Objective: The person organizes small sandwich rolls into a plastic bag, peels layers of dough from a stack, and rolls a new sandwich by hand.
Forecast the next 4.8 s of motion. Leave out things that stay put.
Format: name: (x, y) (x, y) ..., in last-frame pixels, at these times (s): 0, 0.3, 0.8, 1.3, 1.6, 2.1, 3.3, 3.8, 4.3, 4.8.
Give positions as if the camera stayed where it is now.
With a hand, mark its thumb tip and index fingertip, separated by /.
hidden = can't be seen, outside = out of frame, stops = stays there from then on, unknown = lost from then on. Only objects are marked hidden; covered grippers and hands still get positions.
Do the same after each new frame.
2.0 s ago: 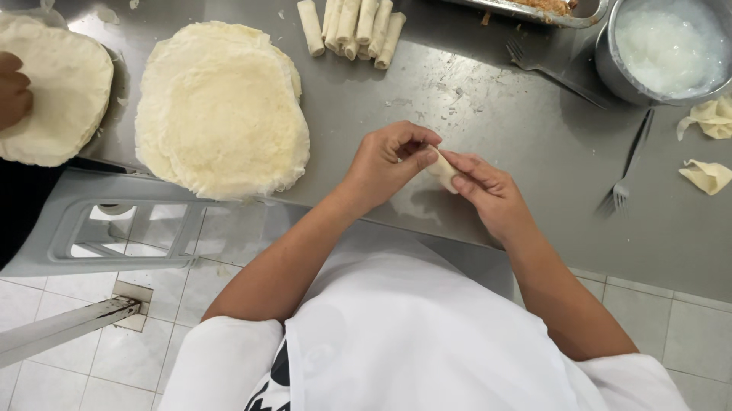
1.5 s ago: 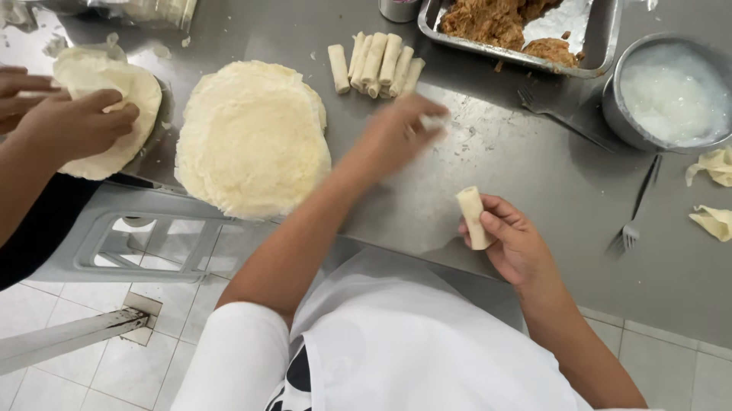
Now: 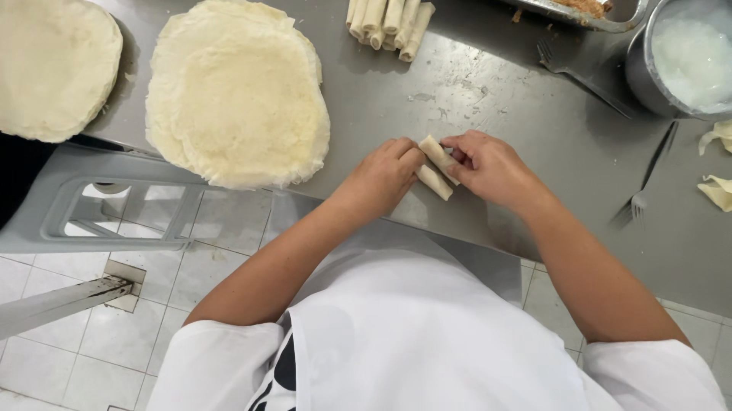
small wrapped roll: (439, 159) (438, 164) (456, 182) (440, 163) (439, 175) (455, 131) (461, 135) (461, 135) (455, 132) (455, 131)
small wrapped roll: (433, 182) (428, 173) (446, 190) (433, 184) (430, 182) (449, 144) stops
small wrapped roll: (374, 11) (374, 11) (374, 11) (374, 11) (374, 4) outside (436, 169) (443, 171) (453, 163) (449, 158)
small wrapped roll: (393, 14) (393, 14) (393, 14) (393, 14) (393, 14) (393, 14) (393, 14) (393, 14) (393, 14) outside
left hand: (411, 176)/(415, 164) (416, 170)/(435, 129) (438, 187)/(455, 149) (418, 180)/(421, 168) (423, 172)/(425, 161) (394, 24)/(385, 4) (414, 177)/(427, 159) (420, 166)/(426, 158) (431, 153)/(434, 145) (401, 48)/(409, 48)
right hand: (451, 169)/(444, 145) (431, 186)/(440, 159) (462, 188)/(452, 154) (448, 168)/(444, 156) (432, 194)/(437, 166) (454, 153)/(460, 127) (446, 177)/(447, 160) (521, 155)/(530, 137) (441, 172)/(461, 133) (450, 163)/(461, 136)

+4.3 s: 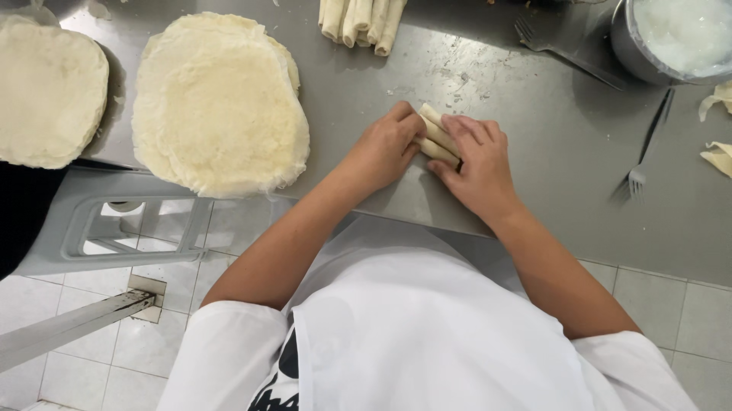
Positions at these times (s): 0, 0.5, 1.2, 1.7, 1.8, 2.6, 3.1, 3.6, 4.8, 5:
small wrapped roll: (437, 120) (437, 120) (449, 127) (449, 127) (449, 127) (449, 127) (449, 127) (440, 122) (454, 186) (478, 247)
small wrapped roll: (440, 137) (437, 134) (438, 138) (438, 138) (438, 138) (438, 138) (438, 138) (438, 136) (448, 198) (470, 256)
small wrapped roll: (437, 152) (433, 148) (429, 150) (429, 150) (429, 150) (429, 150) (429, 150) (434, 151) (446, 208) (467, 263)
small wrapped roll: (363, 13) outside (456, 100) (488, 95) (482, 64) (457, 113) (449, 109) (443, 109) (461, 174) (489, 238)
left hand: (415, 144)/(418, 135) (378, 41)/(385, 40) (436, 77)/(442, 83) (469, 109)/(473, 93) (481, 99)/(472, 86) (435, 99)/(444, 100) (408, 119)/(410, 102) (414, 143)/(412, 134) (434, 142)/(460, 77) outside
right hand: (428, 162)/(443, 121) (436, 152)/(443, 124) (474, 116)/(478, 100) (502, 103)/(498, 90) (488, 113)/(508, 68) (474, 129)/(466, 114) (472, 121)/(463, 109) (457, 129)/(456, 108) (451, 220)/(442, 171) (496, 266)/(453, 237)

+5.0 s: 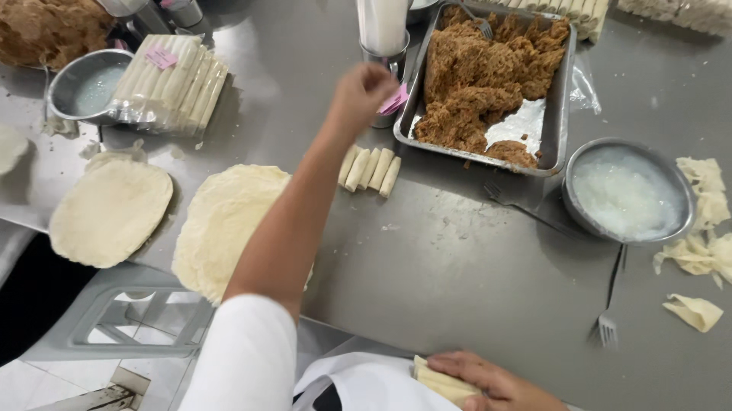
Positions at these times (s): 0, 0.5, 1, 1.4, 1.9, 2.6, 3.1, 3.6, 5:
small wrapped roll: (446, 378) (479, 345) (511, 314) (476, 327) (475, 335) (457, 289) (453, 279) (456, 271) (483, 249)
small wrapped roll: (443, 386) (472, 351) (501, 317) (466, 328) (469, 342) (443, 287) (441, 281) (445, 274) (473, 252)
small wrapped roll: (439, 393) (466, 354) (491, 318) (457, 331) (462, 350) (429, 280) (428, 284) (434, 279) (462, 255)
small wrapped roll: (448, 372) (501, 344) (529, 317) (491, 329) (482, 329) (469, 288) (465, 279) (467, 271) (494, 249)
clear plastic bag: hidden hidden (381, 223) (403, 241) (407, 265) (423, 246) (442, 280) (456, 307) (469, 323)
left hand: (396, 86)/(393, 79) (351, 12)/outside (395, 252)/(416, 237) (422, 288)/(428, 284) (462, 302)/(460, 304) (447, 314)/(442, 316) (461, 346)/(464, 349) (481, 372)/(473, 377) (435, 292)/(428, 286)
right hand: (465, 399)/(431, 363) (525, 355)/(493, 331) (545, 322)/(508, 298) (503, 336)/(478, 306) (492, 328)/(473, 311) (482, 296)/(459, 282) (486, 284)/(463, 260) (494, 274)/(464, 252) (459, 362)/(451, 342)

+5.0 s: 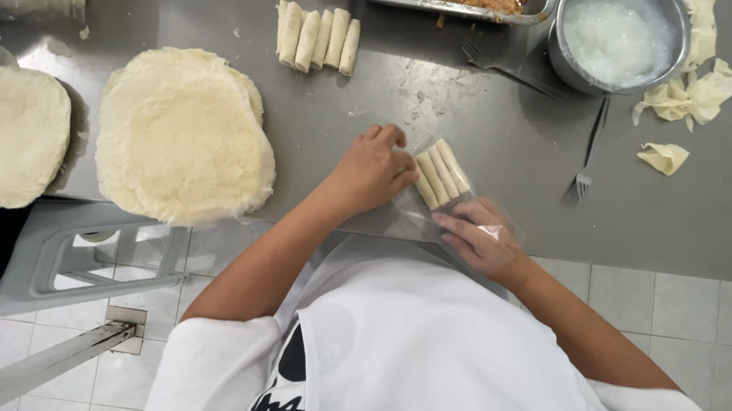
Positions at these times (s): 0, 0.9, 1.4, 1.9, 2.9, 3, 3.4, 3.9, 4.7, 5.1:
clear plastic bag: (455, 196) (469, 152) stops
small wrapped roll: (307, 40) (298, 33) (305, 96) stops
small wrapped roll: (323, 38) (323, 38) (323, 38) (319, 44) (469, 173) (437, 168) (393, 159) (426, 171) (388, 171) (379, 180)
small wrapped roll: (336, 38) (336, 38) (336, 38) (336, 38) (370, 108) (379, 193) (367, 200) (326, 117) stops
small wrapped roll: (291, 32) (291, 32) (291, 32) (291, 32) (291, 32) (291, 32) (291, 32) (293, 21) (374, 202) (374, 196)
left hand: (416, 173)/(408, 169) (285, 63)/(291, 40) (305, 69)/(307, 56) (294, 60)/(302, 51) (349, 115)/(355, 106) (361, 176)/(370, 174) (355, 194)/(358, 184) (289, 50)/(292, 40) (367, 200)/(363, 186) (372, 195)/(376, 154)
right hand: (445, 239)/(436, 221) (523, 257)/(500, 231) (499, 260)/(477, 234) (499, 240)/(474, 223) (477, 192)/(474, 169) (445, 188)/(440, 163) (406, 174)/(402, 142) (436, 186)/(431, 157) (402, 185)/(392, 160) (377, 210)/(385, 175)

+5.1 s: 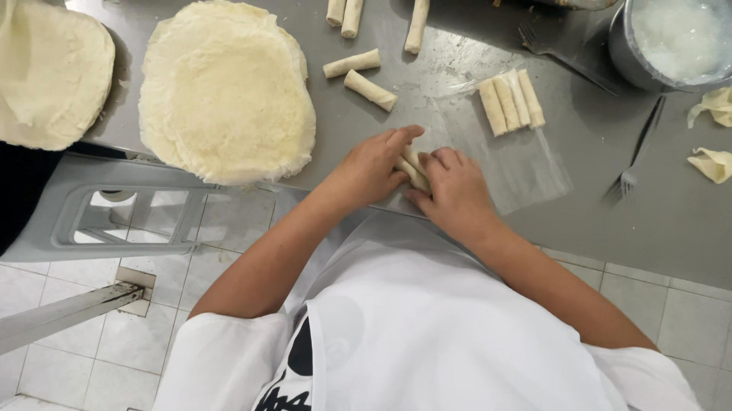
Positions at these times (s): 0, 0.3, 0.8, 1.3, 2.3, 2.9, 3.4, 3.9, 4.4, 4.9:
clear plastic bag: (512, 139) (512, 139) (512, 139) (512, 139) (524, 136) (511, 137) (509, 139) (501, 127) (492, 152) (502, 161)
small wrapped roll: (415, 161) (441, 156) (664, 50) (695, 109) (559, 224) (508, 155) (505, 147) (476, 108) (477, 145) (477, 145)
small wrapped roll: (413, 175) (441, 165) (674, 53) (707, 111) (572, 227) (515, 166) (508, 157) (471, 114) (476, 152) (476, 152)
left hand: (407, 176)/(416, 134) (436, 174)/(432, 134) (427, 182)/(425, 161) (516, 222)/(510, 170) (557, 175)/(581, 171) (449, 101)/(469, 87) (429, 98)/(438, 91) (514, 186)/(526, 165) (493, 237)/(502, 225) (486, 146)/(489, 92)
right hand: (410, 192)/(421, 157) (436, 180)/(441, 150) (671, 67)/(681, 77) (692, 121)/(694, 108) (531, 213)/(545, 197) (493, 177)/(501, 157) (485, 191)/(506, 160) (475, 151)/(479, 142) (451, 192)/(455, 178) (482, 196)/(484, 192)

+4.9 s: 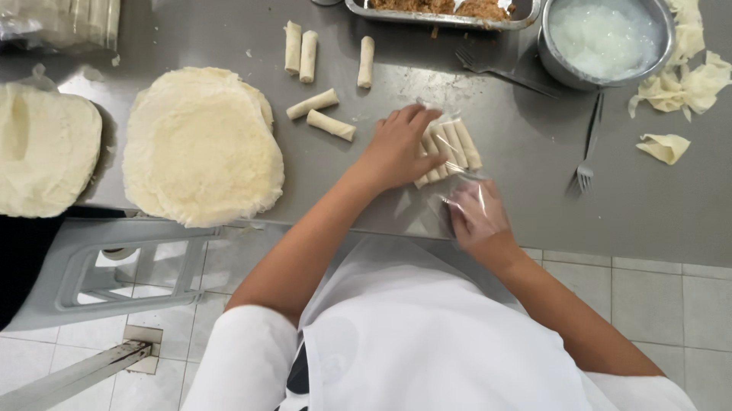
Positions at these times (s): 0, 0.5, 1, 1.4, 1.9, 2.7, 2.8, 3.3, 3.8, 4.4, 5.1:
small wrapped roll: (456, 145) (492, 135) (530, 123) (539, 126) stops
small wrapped roll: (446, 150) (481, 136) (519, 121) (527, 124) stops
small wrapped roll: (437, 156) (472, 140) (509, 122) (518, 122) stops
small wrapped roll: (468, 144) (467, 140) (539, 124) (549, 126) stops
clear plastic bag: (455, 171) (459, 177) (511, 151) (522, 154) stops
small wrapped roll: (429, 167) (464, 143) (495, 123) (506, 122) stops
small wrapped roll: (420, 176) (453, 145) (478, 122) (491, 122) stops
thin round dough wrapper: hidden hidden (189, 149) (243, 178) (312, 175) (329, 183) (322, 187) (323, 186) (365, 199) (356, 194) (397, 184)
left hand: (443, 160)/(437, 111) (460, 155)/(470, 103) (268, 201)/(261, 162) (285, 186)/(286, 180) (360, 210)/(365, 204) (357, 197)/(350, 182) (357, 184)/(348, 175) (343, 174)/(344, 175) (357, 171)/(355, 153) (385, 181)/(389, 162) (354, 161)/(366, 151)
right hand: (448, 206)/(450, 202) (430, 200)/(439, 188) (499, 214)/(492, 186) (445, 219)/(426, 219) (375, 139)/(358, 151) (374, 156)/(374, 159) (359, 170)/(359, 173) (382, 157)/(369, 170) (377, 182)/(377, 172) (383, 199)/(385, 156) (414, 169)/(413, 150)

